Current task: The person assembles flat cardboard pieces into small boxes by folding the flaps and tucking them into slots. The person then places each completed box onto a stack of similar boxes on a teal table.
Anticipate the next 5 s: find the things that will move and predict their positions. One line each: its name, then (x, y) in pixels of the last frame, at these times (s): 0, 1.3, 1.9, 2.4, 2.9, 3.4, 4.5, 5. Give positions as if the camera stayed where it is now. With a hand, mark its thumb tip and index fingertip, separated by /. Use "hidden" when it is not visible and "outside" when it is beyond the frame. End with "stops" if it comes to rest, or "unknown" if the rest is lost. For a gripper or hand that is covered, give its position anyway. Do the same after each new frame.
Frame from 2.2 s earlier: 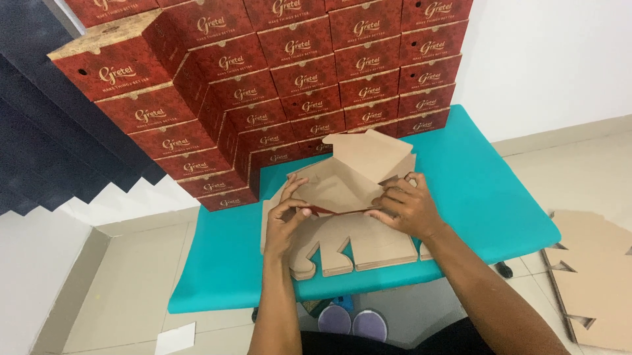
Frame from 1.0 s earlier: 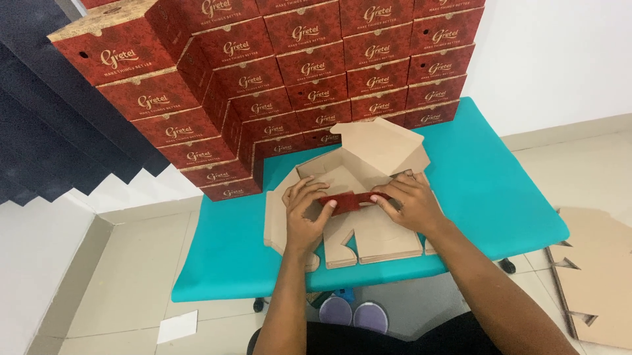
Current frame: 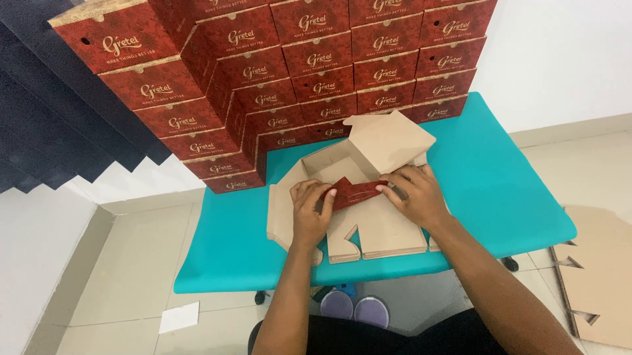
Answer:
red cardboard box with patterned lid: (355, 170) (350, 169) (363, 170) (361, 171) (363, 192) (345, 197) (374, 187) (373, 194)
left hand: (334, 189)/(333, 186) (333, 190)/(337, 182) (354, 197)/(359, 190) (357, 199)/(359, 192) (309, 173)/(302, 165) (308, 174)/(298, 171) (340, 190)/(336, 185) (342, 201)/(329, 166)
right hand: (379, 183)/(380, 178) (390, 189)/(376, 190) (389, 181)/(388, 182) (377, 192)/(372, 190) (394, 183)/(403, 196) (406, 161)/(421, 145) (406, 169)/(412, 154) (409, 176)/(409, 153)

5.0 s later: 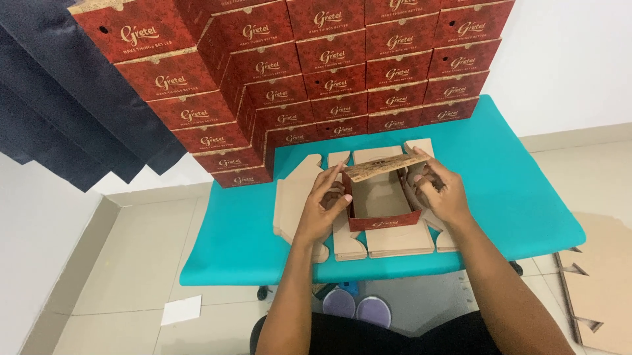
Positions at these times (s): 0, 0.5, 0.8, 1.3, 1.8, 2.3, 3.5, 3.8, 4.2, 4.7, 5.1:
red cardboard box with patterned lid: (381, 193) (385, 194) (386, 194) (384, 195) (378, 195) (371, 186) (372, 180) (371, 180) (372, 180) (375, 176) (377, 173)
left hand: (351, 199)/(339, 163) (350, 193)/(344, 167) (350, 190)/(342, 165) (353, 202)/(348, 175) (355, 207)/(344, 179) (357, 208)/(354, 186) (355, 191)/(343, 167) (352, 187)/(340, 164) (353, 187)/(340, 166) (362, 186)/(343, 154) (348, 169)/(331, 145)
right hand: (418, 176)/(418, 154) (415, 177)/(414, 156) (413, 176)/(412, 159) (413, 178)/(413, 154) (435, 190)/(406, 168) (403, 188)/(401, 177) (397, 186)/(400, 157) (396, 186)/(394, 160) (389, 184)/(392, 151) (403, 167)/(414, 149) (407, 170)/(409, 159)

